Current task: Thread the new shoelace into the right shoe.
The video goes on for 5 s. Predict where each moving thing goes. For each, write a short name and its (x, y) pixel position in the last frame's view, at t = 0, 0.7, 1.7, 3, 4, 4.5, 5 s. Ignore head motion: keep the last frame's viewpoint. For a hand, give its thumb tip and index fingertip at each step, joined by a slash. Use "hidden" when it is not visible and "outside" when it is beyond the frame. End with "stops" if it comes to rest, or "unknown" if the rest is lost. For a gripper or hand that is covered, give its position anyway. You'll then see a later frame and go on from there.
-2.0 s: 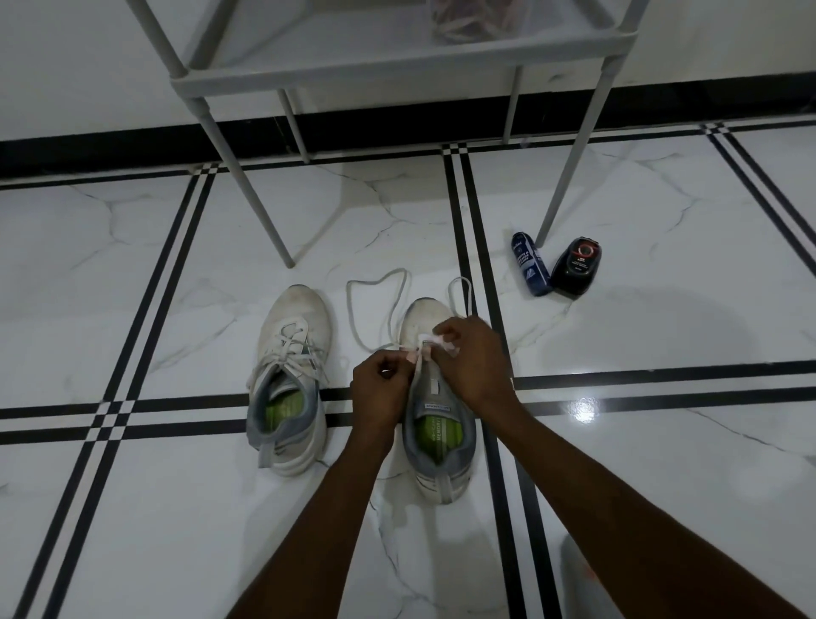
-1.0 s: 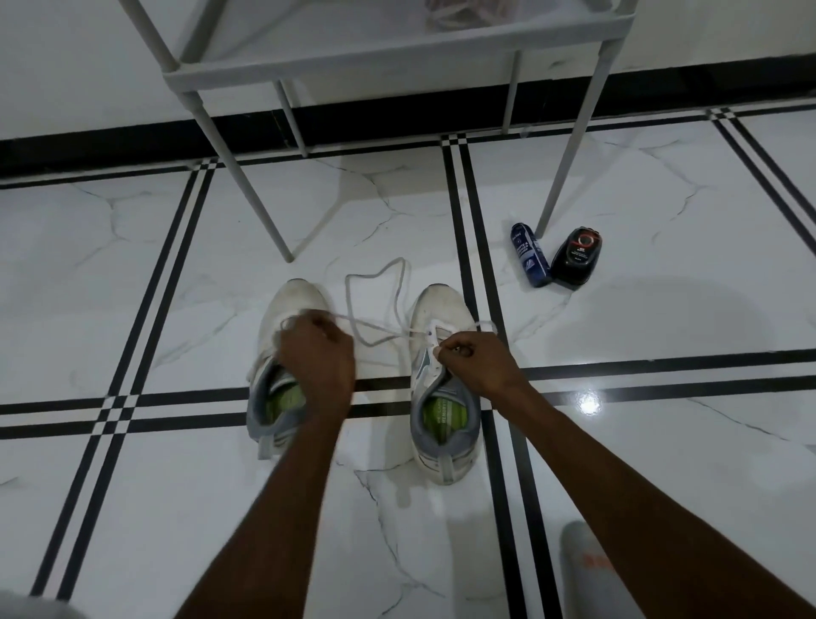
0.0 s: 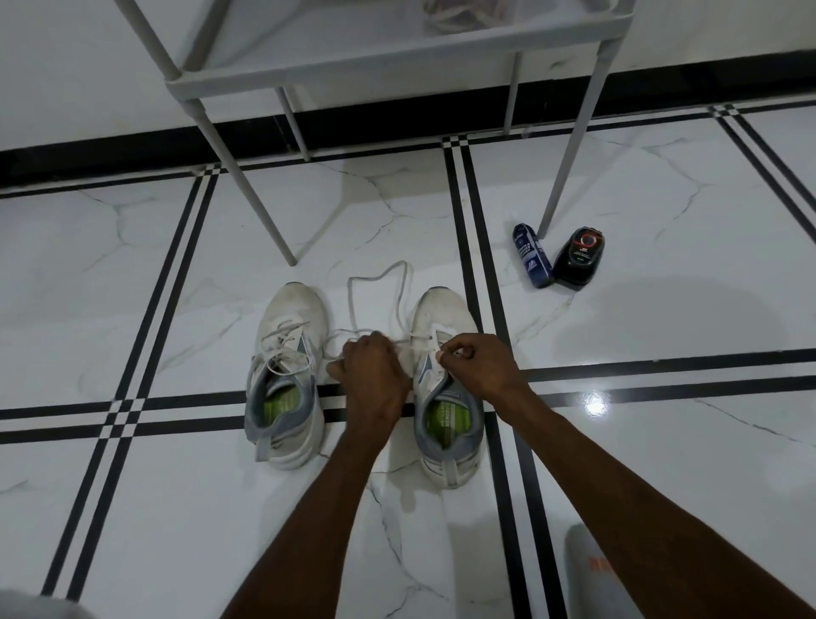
white shoelace: (389, 319) (391, 319) (387, 326) (471, 340) (453, 333) (493, 329) (471, 320)
left hand: (387, 360)/(394, 357) (387, 350)/(391, 358) (433, 353)/(433, 355) (448, 352)/(447, 371) (443, 350)/(450, 370) (441, 358)/(445, 370) (441, 352)/(444, 377)
right hand: (444, 353)/(441, 353) (441, 351)/(446, 344) (455, 357)/(458, 357) (528, 313)/(520, 311) (454, 348)/(470, 357) (552, 289)/(550, 292) (446, 349)/(454, 352)

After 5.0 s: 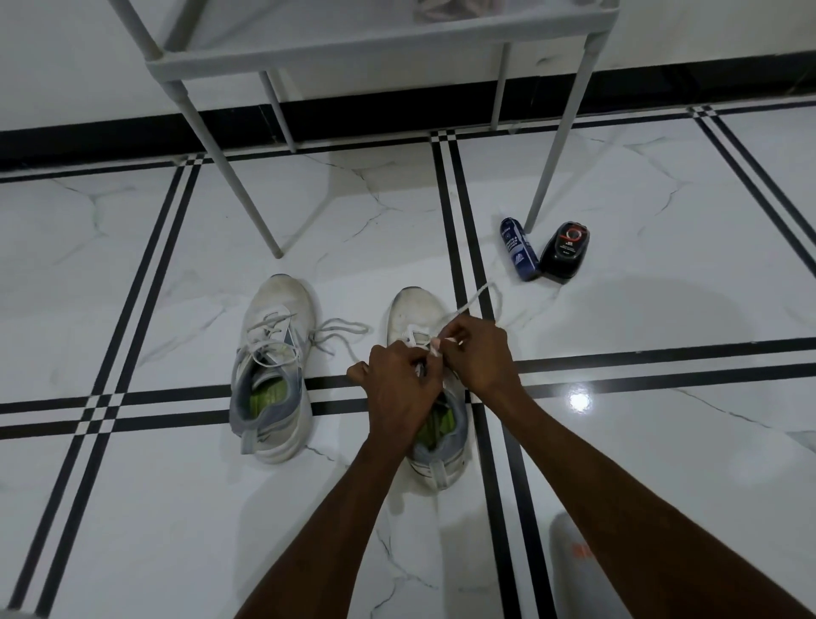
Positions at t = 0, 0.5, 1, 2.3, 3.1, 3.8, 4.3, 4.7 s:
white sneaker with green insole: (435, 388) (435, 389) (433, 388) (433, 388) (434, 391) (432, 361) stops
white shoelace: (459, 311) (457, 310) (445, 282) (411, 319) (419, 331) (405, 315) (401, 313) (381, 325)
left hand: (429, 343)/(433, 369) (436, 349)/(432, 365) (437, 294)/(424, 267) (408, 282)/(411, 286) (440, 391)/(422, 347) (412, 331)/(415, 326) (407, 327)/(407, 331) (290, 317)/(296, 319)
right hand: (434, 340)/(442, 343) (460, 310)/(469, 313) (471, 271)/(483, 279) (429, 316)/(417, 319) (439, 314)/(433, 320) (434, 325)/(429, 328) (423, 318)/(431, 324) (432, 335)/(431, 342)

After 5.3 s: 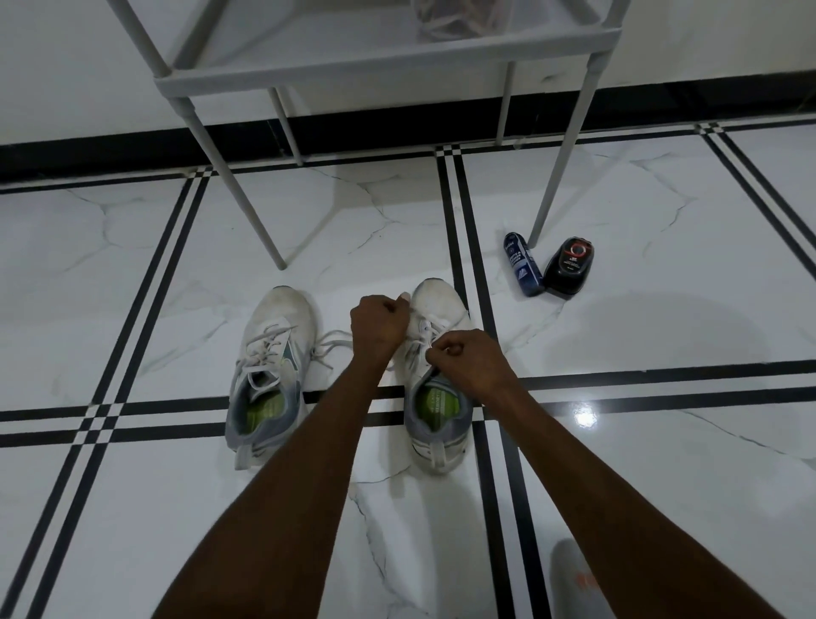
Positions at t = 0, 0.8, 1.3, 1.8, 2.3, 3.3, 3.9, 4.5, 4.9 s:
white shoelace: (414, 332) (404, 328) (376, 345) (386, 347) (374, 351) (409, 343) (362, 309) (356, 312) (352, 311)
left hand: (401, 295)/(395, 329) (395, 332)/(389, 332) (327, 343)/(320, 335) (357, 334)/(343, 319) (358, 354)/(356, 380) (402, 328)/(392, 329) (326, 294)/(329, 330) (322, 308)/(323, 344) (328, 315)/(329, 350)
right hand: (431, 352)/(430, 357) (429, 352)/(430, 360) (434, 352)/(431, 352) (434, 353)/(431, 350) (437, 353)/(434, 352) (443, 361)/(449, 347) (408, 322)/(397, 329) (386, 297)/(389, 255) (365, 321)/(360, 282)

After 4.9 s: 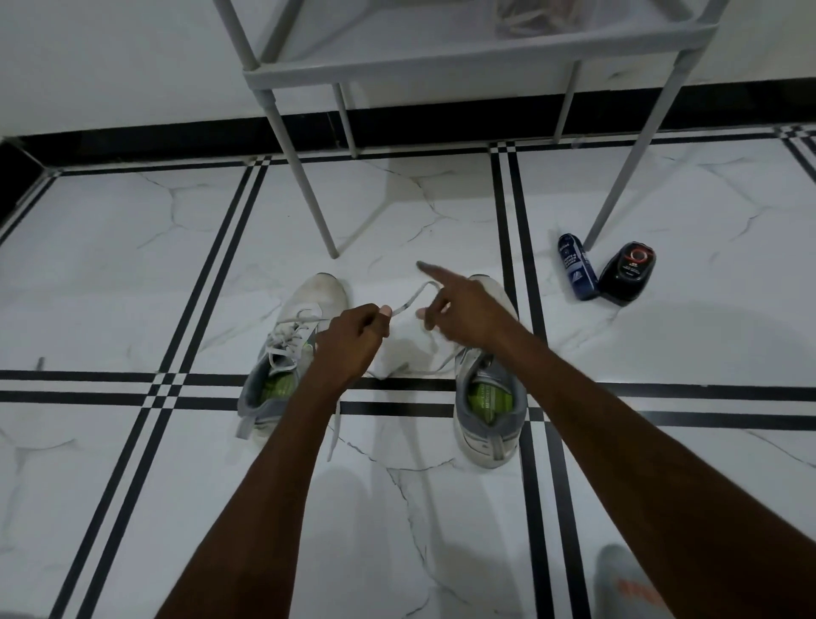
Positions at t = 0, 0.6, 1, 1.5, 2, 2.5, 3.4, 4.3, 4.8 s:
white shoelace: (408, 303) (425, 322) (479, 329) (493, 333) (492, 331) (490, 331) (520, 329) (506, 348) (512, 358)
left hand: (386, 306)/(384, 339) (420, 306)/(408, 311) (474, 320)/(473, 324) (491, 337)/(488, 339) (496, 346)/(496, 349) (496, 334)/(481, 333) (498, 349)/(486, 351) stops
right hand: (419, 314)/(416, 276) (429, 333)/(423, 326) (490, 369)/(502, 357) (512, 343)/(507, 345) (518, 351)/(511, 345) (508, 340)/(508, 348) (606, 301)/(599, 294) (524, 351)/(530, 358) (551, 387)/(552, 380)

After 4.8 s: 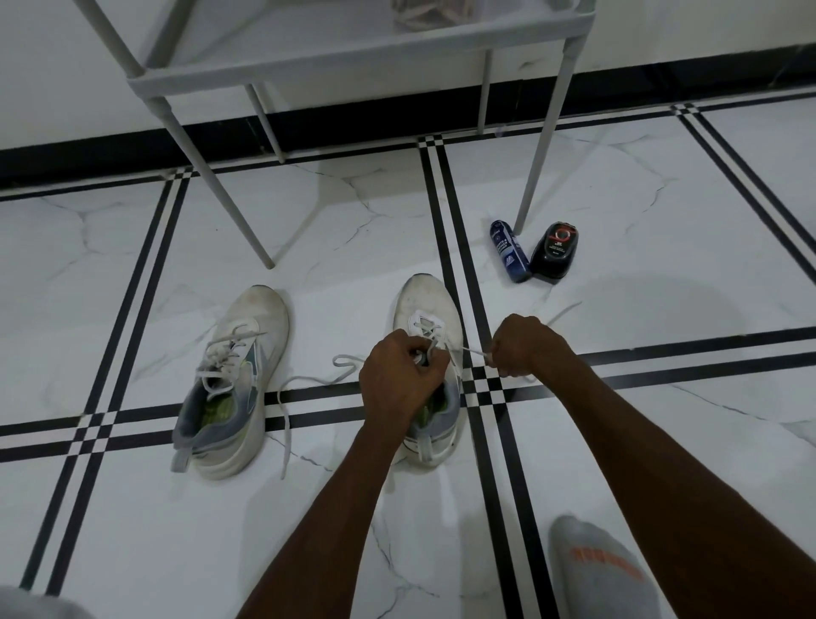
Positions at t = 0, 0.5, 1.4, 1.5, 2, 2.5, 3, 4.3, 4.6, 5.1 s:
white sneaker with green insole: (431, 371) (427, 372) (427, 372) (427, 372) (427, 372) (425, 372) (418, 359) stops
white shoelace: (456, 347) (467, 346) (441, 304) (451, 313) (429, 315) (417, 325) (396, 325) (396, 321) (373, 329) (357, 340)
left hand: (440, 346)/(430, 348) (474, 318)/(470, 305) (422, 300)/(410, 264) (461, 317)/(460, 296) (428, 293)/(428, 300) (424, 353)/(412, 352) (394, 338)/(399, 341) (378, 334)/(385, 333) (317, 325)/(306, 311) (278, 354)/(266, 348)
right hand: (495, 370)/(497, 363) (463, 302)/(466, 307) (468, 293)/(473, 299) (462, 293)/(465, 298) (444, 299)/(446, 300) (431, 293)/(434, 300) (420, 322)/(412, 323) (413, 335)/(422, 352) (415, 333)/(412, 337) (419, 336)/(412, 338)

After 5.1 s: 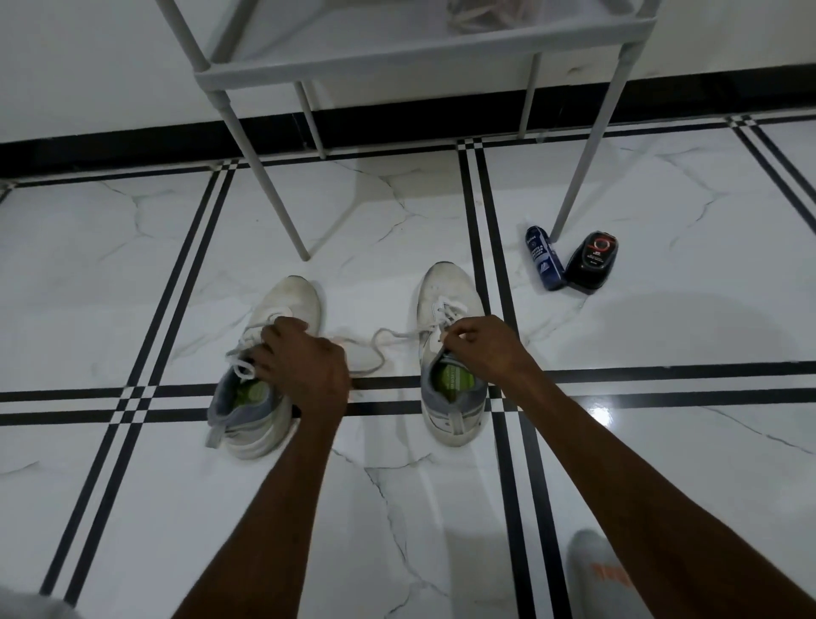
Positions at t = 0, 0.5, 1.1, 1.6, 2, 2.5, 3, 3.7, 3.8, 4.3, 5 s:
white shoelace: (386, 334) (400, 332) (414, 332) (403, 322) (388, 310) (384, 338) (387, 334) (436, 317) (439, 314) (442, 309) (449, 305)
left hand: (310, 342)/(299, 335) (363, 330)/(350, 318) (399, 328)/(396, 319) (394, 293)/(398, 328) (361, 296)/(363, 330) (374, 296)/(377, 329) (380, 295)/(377, 316) (427, 312)/(430, 317) (436, 316)/(438, 319) (456, 331)/(452, 328) (458, 325)/(450, 320)
right hand: (448, 335)/(441, 337) (448, 334)/(442, 338) (439, 339)/(437, 338) (409, 316)/(399, 320) (416, 289)/(412, 264) (389, 320)/(381, 315) (391, 308)/(385, 319) (446, 354)/(459, 330) (453, 337)/(462, 335) (478, 333)/(468, 340) (469, 326)/(468, 332)

